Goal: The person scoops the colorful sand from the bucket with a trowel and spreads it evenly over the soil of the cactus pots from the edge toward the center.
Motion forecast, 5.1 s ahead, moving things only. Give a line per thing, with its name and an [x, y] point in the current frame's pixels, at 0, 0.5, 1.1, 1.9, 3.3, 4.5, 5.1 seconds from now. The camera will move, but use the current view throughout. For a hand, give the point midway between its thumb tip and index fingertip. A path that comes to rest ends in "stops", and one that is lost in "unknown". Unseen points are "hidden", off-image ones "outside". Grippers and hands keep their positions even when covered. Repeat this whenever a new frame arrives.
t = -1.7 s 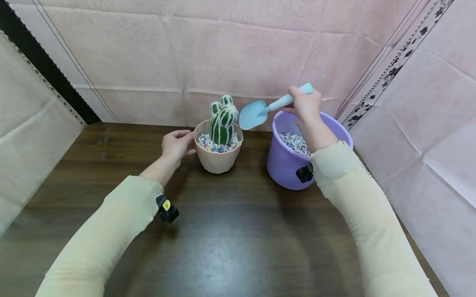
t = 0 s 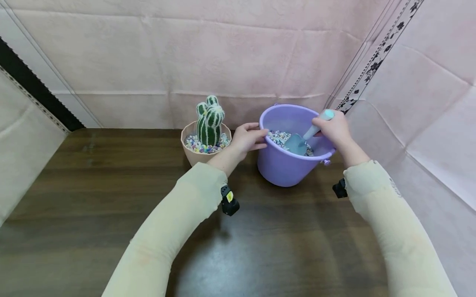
light blue trowel: [306, 137] [304, 138] [300, 134] [299, 124] [311, 121] [315, 115] [309, 115]
left hand: [262, 127] [263, 128] [263, 127] [263, 126] [259, 131] [179, 131] [183, 139]
right hand: [316, 121] [313, 120] [314, 117] [321, 111] [335, 108] [337, 104] [330, 104]

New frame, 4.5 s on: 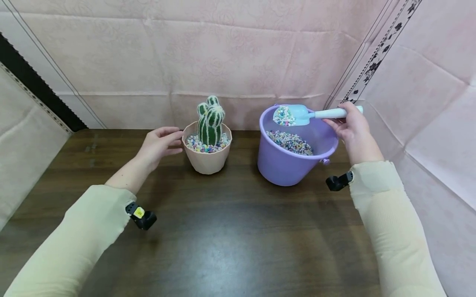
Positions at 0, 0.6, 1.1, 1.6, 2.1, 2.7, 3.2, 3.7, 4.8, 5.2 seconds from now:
light blue trowel: [315, 115] [308, 115] [307, 115] [300, 114] [282, 115] [269, 117] [262, 117] [259, 117] [254, 113] [258, 109]
right hand: [336, 104] [329, 104] [329, 105] [321, 104] [303, 104] [288, 103] [278, 101] [277, 100] [269, 93] [276, 90]

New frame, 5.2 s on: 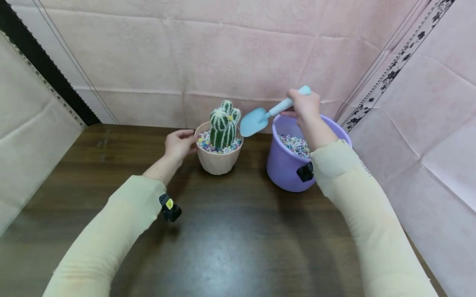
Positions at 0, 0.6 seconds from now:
light blue trowel: [270, 113] [314, 106]
left hand: [194, 133] [205, 126]
right hand: [290, 95] [338, 90]

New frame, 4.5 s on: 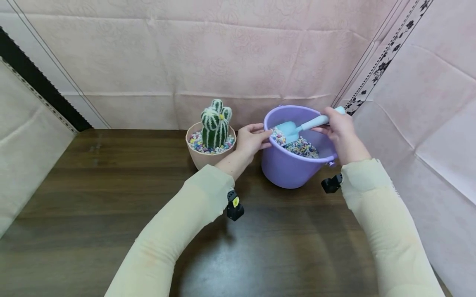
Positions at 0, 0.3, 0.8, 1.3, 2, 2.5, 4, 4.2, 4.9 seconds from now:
light blue trowel: [302, 128] [305, 126] [310, 123] [313, 122] [314, 121] [307, 117] [297, 117] [293, 117] [284, 118]
left hand: [267, 129] [266, 128] [267, 128] [266, 128] [258, 132] [240, 139] [185, 135] stops
right hand: [321, 113] [325, 113] [331, 109] [335, 111] [336, 110] [331, 106] [318, 106] [315, 106] [306, 105]

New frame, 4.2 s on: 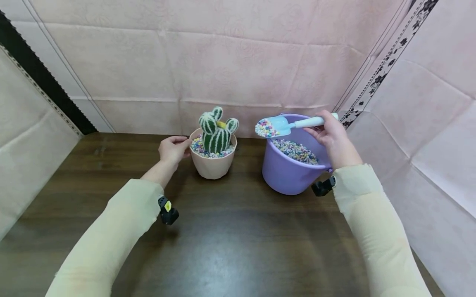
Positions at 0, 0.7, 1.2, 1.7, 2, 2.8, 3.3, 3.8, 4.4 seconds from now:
light blue trowel: [294, 125] [286, 125] [279, 124] [273, 124] [271, 125] [266, 125] [263, 124] [259, 123] [257, 121]
right hand: [315, 114] [306, 114] [300, 112] [292, 110] [288, 111] [282, 110] [280, 108] [276, 108] [271, 106]

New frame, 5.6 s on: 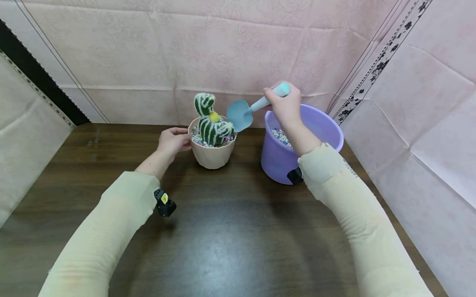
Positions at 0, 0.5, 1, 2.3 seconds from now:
light blue trowel: [253, 108] [264, 105] [287, 99] [315, 129]
right hand: [265, 91] [279, 89] [311, 83] [325, 109]

